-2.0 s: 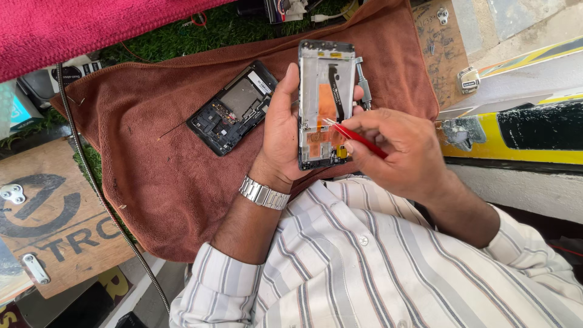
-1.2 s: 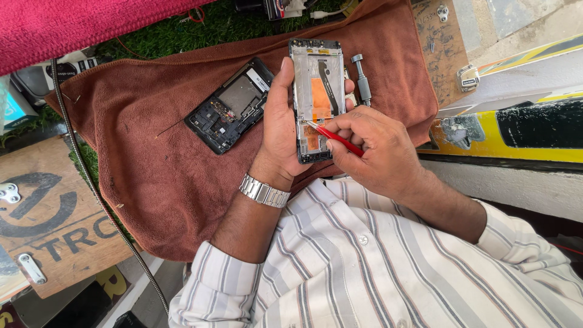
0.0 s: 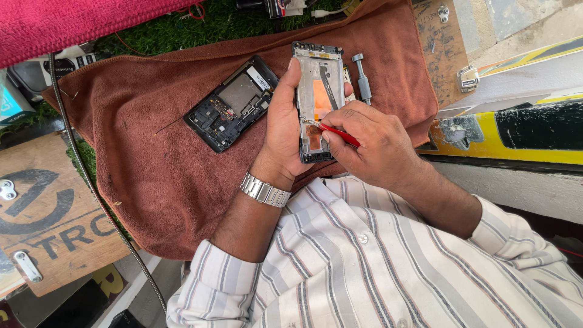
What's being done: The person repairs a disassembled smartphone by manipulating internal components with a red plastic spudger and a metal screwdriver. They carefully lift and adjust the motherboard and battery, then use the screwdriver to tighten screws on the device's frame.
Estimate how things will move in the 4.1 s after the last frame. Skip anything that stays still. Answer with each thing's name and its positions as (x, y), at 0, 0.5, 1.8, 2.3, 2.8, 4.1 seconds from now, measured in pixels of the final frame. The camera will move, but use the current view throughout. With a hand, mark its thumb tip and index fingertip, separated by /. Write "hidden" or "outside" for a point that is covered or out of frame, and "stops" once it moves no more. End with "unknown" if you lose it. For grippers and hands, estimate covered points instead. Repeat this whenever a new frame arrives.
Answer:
red tweezers: (338, 134) (336, 133) (325, 128) (331, 133) (334, 134) (315, 119)

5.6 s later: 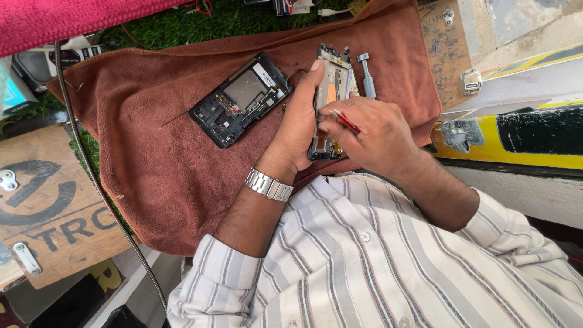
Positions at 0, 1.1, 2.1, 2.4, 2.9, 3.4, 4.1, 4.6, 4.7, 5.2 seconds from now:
phone display frame with copper foil: (332, 100) (329, 98) (329, 107) (340, 125) (358, 52) (324, 77) (337, 90) (336, 89) (337, 88) (356, 126)
red tweezers: (346, 122) (357, 94) (456, 105) (459, 97) (453, 108) (407, 147) (433, 138) (433, 133) (437, 131) (414, 62)
left hand: (316, 64)/(350, 83) (309, 62)/(346, 79) (331, 72)/(349, 78) (355, 92)/(367, 114) (265, 44)/(329, 57) (334, 93)/(323, 53) (351, 107)/(342, 58) (353, 109)/(338, 60) (355, 107)/(340, 61) (362, 142)/(356, 88)
right hand: (323, 127)/(326, 112) (353, 101)/(344, 90) (441, 101)/(409, 88) (432, 71)/(413, 65) (414, 83)/(414, 74) (343, 142)/(365, 122) (384, 126)/(388, 113) (388, 118)/(385, 111) (400, 116)/(391, 105) (411, 65)/(402, 44)

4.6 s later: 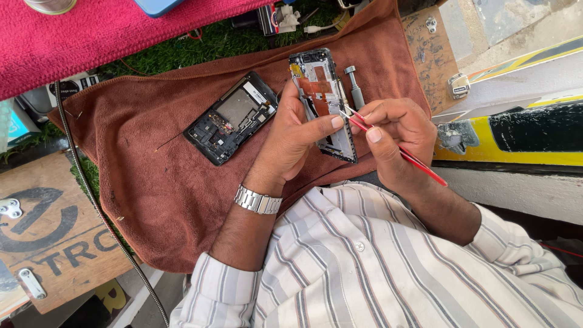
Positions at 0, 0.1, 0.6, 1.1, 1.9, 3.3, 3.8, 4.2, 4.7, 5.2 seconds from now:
phone display frame with copper foil: (322, 104) (323, 103) (346, 136) (238, 132) (295, 101) (316, 111) (313, 109) stops
red tweezers: (397, 149) (401, 147) (394, 74) (377, 70) stops
small razor blade: hidden hidden hidden hidden (365, 111) (373, 94) (356, 111) (350, 112) stops
left hand: (339, 122)/(323, 76) (341, 120)/(325, 77) (353, 152)/(344, 100) (238, 189)/(237, 67) (307, 114)/(288, 74) (333, 118)/(333, 93) (329, 115)/(322, 92) (329, 115)/(323, 95) (332, 117)/(326, 98) (336, 117)/(327, 100)
right hand: (373, 129)/(370, 122) (384, 126)/(376, 116) (397, 73)/(386, 55) (365, 93)/(360, 71) (362, 121)/(359, 101) (373, 100)/(369, 91) (367, 115)/(365, 108) (357, 119)/(357, 114) (357, 119)/(357, 116) (357, 117)/(360, 118)

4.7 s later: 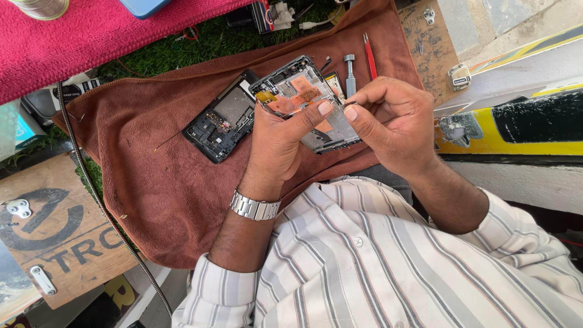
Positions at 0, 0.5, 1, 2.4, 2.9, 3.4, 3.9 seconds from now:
phone display frame with copper foil: (307, 103) (305, 102) (296, 101) (294, 102) (300, 107) (313, 124) (314, 123)
small razor blade: (344, 104) (344, 103) (337, 106) (332, 97) (341, 98) (346, 102) (340, 100)
left hand: (326, 108)/(320, 90) (330, 109)/(321, 92) (328, 107)/(314, 103) (317, 102)/(310, 86) (321, 106)/(308, 85) (315, 101)/(318, 87) (308, 108)/(316, 85)
right hand: (352, 111)/(352, 108) (352, 108)/(355, 110) (339, 106)/(349, 111) (333, 104)/(335, 99) (343, 106)/(334, 102) (348, 108)/(341, 103) (336, 119)/(337, 109)

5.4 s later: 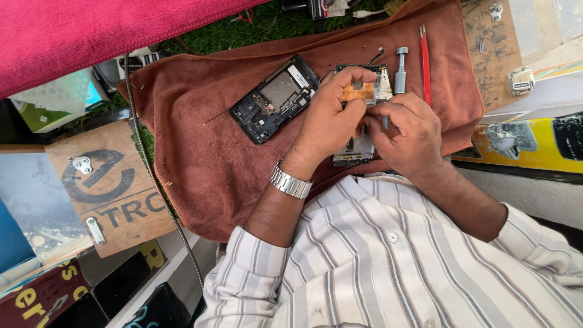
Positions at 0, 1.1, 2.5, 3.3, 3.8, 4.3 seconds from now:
phone display frame with copper foil: (357, 115) (344, 110) (362, 77) stops
small razor blade: (372, 106) (374, 111) (408, 99) (424, 116) (436, 125) (431, 127)
tiny flex cable strip: hidden (357, 88) (412, 111) (408, 108) (413, 113) (416, 119)
left hand: (357, 102)/(371, 77) (352, 100)/(350, 77) (416, 134)/(408, 125) (404, 111)/(402, 114) (410, 117)/(410, 114) (414, 125)/(413, 125)
right hand: (372, 120)/(374, 112) (375, 116)/(376, 113) (423, 116)/(416, 108) (429, 125)/(442, 108) (437, 125)/(459, 125) (429, 124)/(447, 128)

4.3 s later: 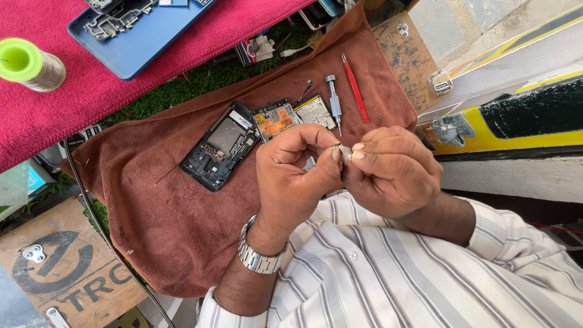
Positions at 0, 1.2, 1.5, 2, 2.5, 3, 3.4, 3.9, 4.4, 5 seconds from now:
phone display frame with copper foil: (278, 121) (278, 121) (278, 121) (278, 121) (278, 121) (278, 121) (278, 121) (299, 140) (290, 160) (285, 164)
small razor blade: (347, 152) (352, 151) (342, 151) (407, 69) (367, 91) (380, 79) (378, 90) (363, 95) (360, 103) (301, 149)
tiny flex cable strip: (336, 146) (341, 148) (332, 142) (364, 159) (295, 127) (235, 143) hidden hidden hidden hidden
left hand: (336, 151)/(335, 151) (342, 152)/(339, 152) (334, 149)/(333, 152) (361, 171)/(356, 171) (294, 132)/(292, 128) (233, 144)/(232, 138) (238, 147)/(240, 141) (280, 164)/(259, 142) (263, 164)/(264, 149) (305, 184)/(276, 147)
right hand: (346, 149)/(358, 152) (354, 147)/(363, 145) (344, 146)/(353, 149) (407, 73)/(419, 78) (367, 94)/(373, 90) (381, 82)/(390, 83) (378, 91)/(384, 93) (365, 98)/(368, 97) (362, 103)/(365, 100) (311, 153)/(309, 149)

